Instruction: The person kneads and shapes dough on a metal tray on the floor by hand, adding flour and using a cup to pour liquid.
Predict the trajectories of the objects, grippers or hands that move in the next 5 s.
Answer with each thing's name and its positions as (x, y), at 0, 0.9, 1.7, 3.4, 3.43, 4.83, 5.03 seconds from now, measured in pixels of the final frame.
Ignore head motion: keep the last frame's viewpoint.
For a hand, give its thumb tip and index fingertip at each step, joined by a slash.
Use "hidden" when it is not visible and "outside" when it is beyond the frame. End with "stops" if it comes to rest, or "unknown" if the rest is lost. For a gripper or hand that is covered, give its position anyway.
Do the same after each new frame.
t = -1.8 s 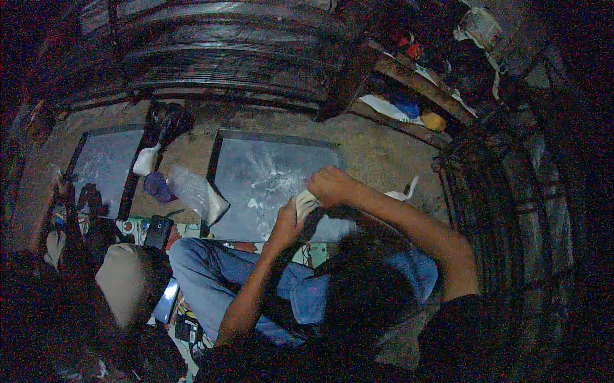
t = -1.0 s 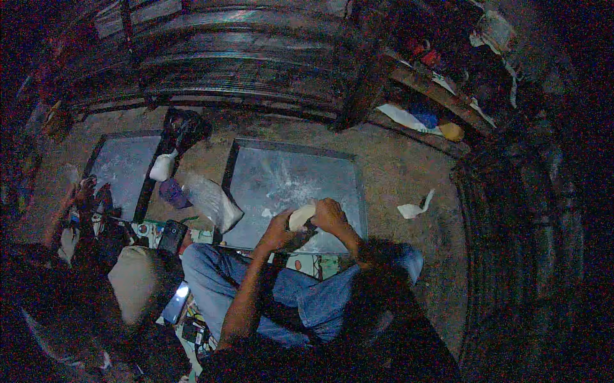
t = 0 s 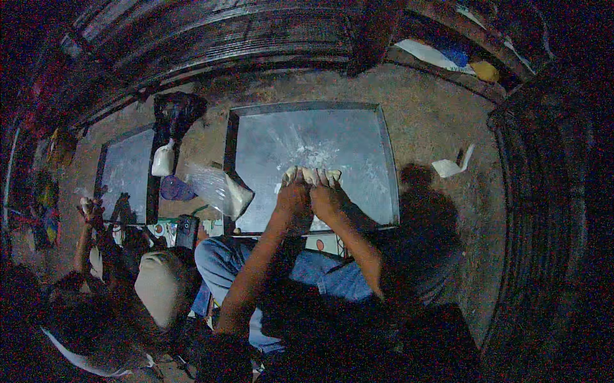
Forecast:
pale dough: (311, 176) (303, 181) (313, 178) (315, 192) (315, 192) (312, 181) (303, 185)
left hand: (309, 197)/(307, 179) (303, 204)/(304, 186) (306, 187)/(295, 181) (307, 190)/(299, 171) (305, 190)/(298, 173) (271, 188)/(269, 180) (223, 190)/(218, 186)
right hand: (313, 196)/(311, 182) (315, 194)/(308, 183) (323, 182)/(334, 171) (308, 179)/(309, 169) (307, 180)/(308, 170) (327, 193)/(328, 179) (312, 190)/(311, 175)

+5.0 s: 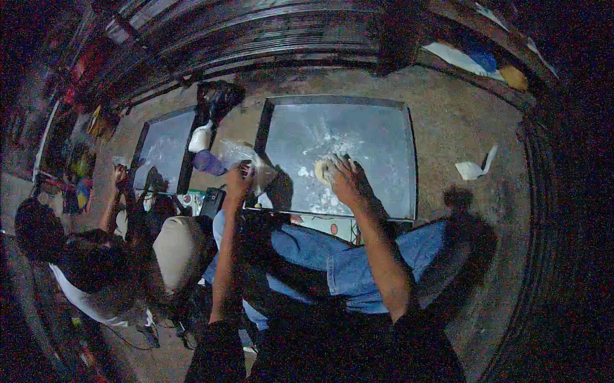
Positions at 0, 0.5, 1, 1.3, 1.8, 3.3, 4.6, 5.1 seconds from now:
pale dough: (325, 171) (339, 170) stops
purple plastic cup: (206, 163) (206, 163) (206, 163) (206, 163) (206, 163) (210, 155) (294, 166) (308, 166)
clear plastic bag of flour: (250, 168) (261, 161) (255, 158) (256, 169) stops
left hand: (251, 168)/(247, 163) (257, 166)/(244, 173) (249, 162)/(237, 157) (255, 171)/(251, 165) (237, 164)/(226, 158) (222, 156)/(207, 153) (302, 179)/(280, 158) (314, 181)/(295, 159)
right hand: (333, 176)/(333, 163) (363, 166)/(364, 154) (379, 170)/(380, 163) (359, 183)/(357, 170) (352, 186)/(353, 179) (363, 195)/(358, 177) (389, 170)/(393, 158) (388, 170)/(390, 159)

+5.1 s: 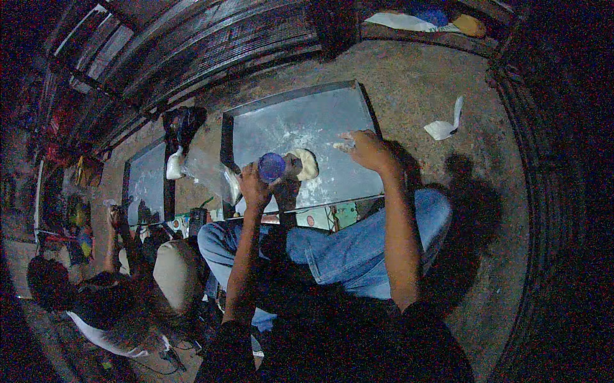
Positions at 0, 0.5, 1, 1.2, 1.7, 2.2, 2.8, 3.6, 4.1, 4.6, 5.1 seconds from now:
pale dough: (303, 165) (303, 165) (303, 165) (303, 165) (303, 165) (303, 165) (303, 165) (303, 165) (310, 163) (310, 162) (317, 159)
purple plastic cup: (272, 168) (277, 167) (274, 168) (272, 168) (255, 175) (207, 188) (197, 188) (189, 189) stops
left hand: (281, 181)/(259, 164) (283, 179)/(261, 160) (283, 182)/(263, 164) (283, 181)/(261, 164) (266, 184)/(247, 174) (220, 194)/(203, 185) (207, 188)/(197, 194) (191, 198)/(173, 199) (298, 180)/(294, 159) (302, 182)/(300, 165) (302, 171)/(303, 163)
right hand: (342, 147)/(344, 136) (339, 150)/(345, 138) (343, 150)/(352, 141) (339, 150)/(345, 142) (348, 153)/(347, 145) (344, 157)/(351, 146) (344, 171)/(350, 160) (327, 181)/(327, 160) (334, 178)/(329, 161) (318, 157)/(315, 154) (327, 156)/(327, 149)

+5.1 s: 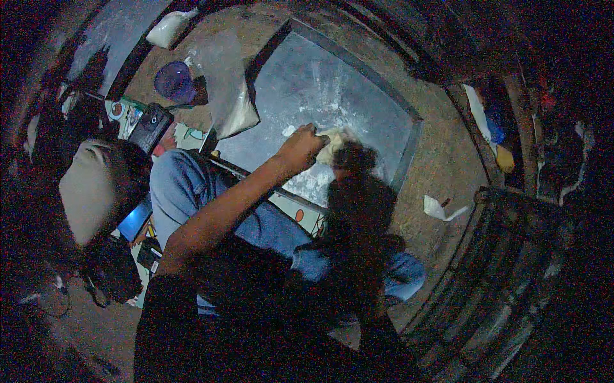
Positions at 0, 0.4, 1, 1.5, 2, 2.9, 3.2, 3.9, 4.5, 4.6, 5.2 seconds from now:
pale dough: (332, 146) (325, 149) (315, 149) (307, 151) (312, 158) (323, 159) (319, 162) (312, 165) (330, 157) (329, 154) (309, 162)
left hand: (315, 150)/(322, 143) (313, 147)/(320, 135) (308, 148)/(304, 132) (297, 144)/(293, 135) (293, 150)/(293, 145) (315, 168)/(316, 153) (317, 169)/(308, 150) (317, 182)/(317, 168) (297, 164)/(292, 142) (283, 154)/(284, 141) (296, 158)/(297, 157)
right hand: (339, 149)/(339, 140) (332, 161)/(340, 148) (320, 159)/(329, 153) (325, 156)/(326, 147) (335, 161)/(334, 151) (313, 162)/(324, 146) (319, 164)/(325, 151) (314, 169)/(321, 151) (330, 166)/(345, 153) (326, 161)/(339, 149) (313, 174)/(317, 156)

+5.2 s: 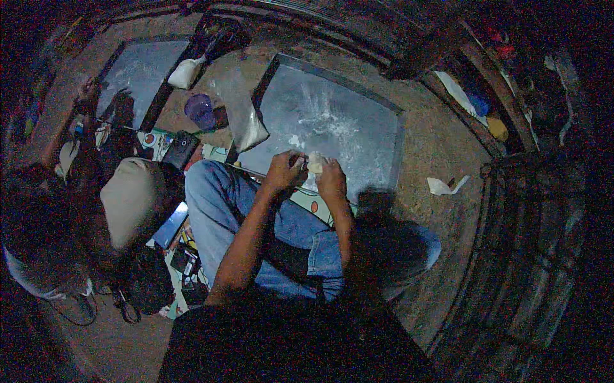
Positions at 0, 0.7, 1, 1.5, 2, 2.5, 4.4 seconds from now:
pale dough: (316, 164) (337, 152) (336, 158) (326, 157) (319, 136) (328, 141) (318, 141)
left hand: (302, 160)/(304, 160) (299, 156)/(299, 152) (319, 168)/(312, 147) (329, 167)/(325, 154) (321, 138)/(319, 135) (329, 141)/(323, 139) (324, 153)/(320, 140)
right hand: (321, 174)/(322, 158) (347, 148)/(339, 144) (336, 156)/(336, 154) (331, 148)/(337, 147) (340, 139)/(338, 135) (351, 140)/(339, 138) (328, 147)/(320, 143)

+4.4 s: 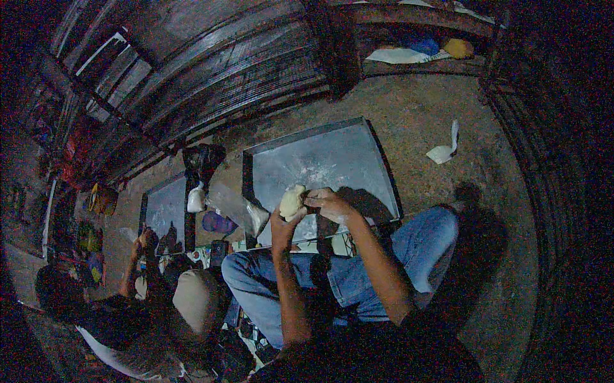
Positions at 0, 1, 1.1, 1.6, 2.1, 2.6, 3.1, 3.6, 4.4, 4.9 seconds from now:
pale dough: (293, 202) (301, 213) (301, 210) (314, 199) (302, 202) (316, 206) (335, 201) (332, 206) (318, 201) (293, 204)
left hand: (300, 208)/(297, 199) (303, 210)/(304, 205) (306, 205)/(305, 201) (303, 197)/(312, 195) (298, 198)/(297, 196) (326, 212)/(323, 204) (336, 212)/(335, 207) (330, 221)/(330, 217) (308, 210)/(318, 206) (291, 205)/(299, 199)
right hand: (304, 200)/(300, 200) (317, 199)/(316, 193) (318, 189)/(317, 188) (309, 192)/(309, 194) (306, 193)/(309, 195) (310, 196)/(325, 195) (332, 181)/(343, 178) (329, 175)/(344, 174) (324, 179)/(321, 166) (303, 209)/(300, 197)

